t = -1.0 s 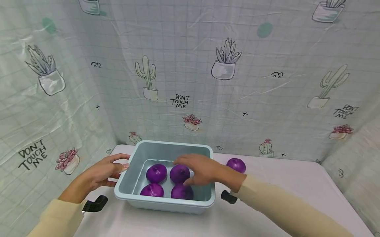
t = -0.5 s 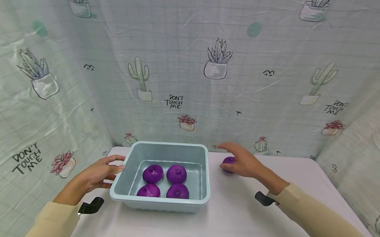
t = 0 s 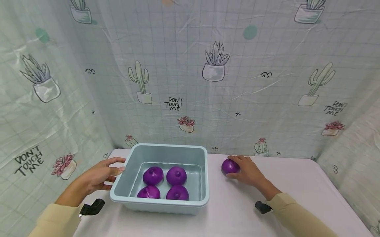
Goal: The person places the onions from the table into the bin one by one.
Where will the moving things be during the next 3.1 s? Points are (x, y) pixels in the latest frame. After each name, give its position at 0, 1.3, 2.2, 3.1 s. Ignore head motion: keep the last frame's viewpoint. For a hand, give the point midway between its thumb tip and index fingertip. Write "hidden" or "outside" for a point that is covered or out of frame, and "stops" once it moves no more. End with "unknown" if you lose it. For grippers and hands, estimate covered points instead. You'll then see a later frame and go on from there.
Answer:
purple onion: (230, 167) (222, 174) (192, 170) (190, 177)
right hand: (227, 167) (219, 180) (189, 175) (188, 180)

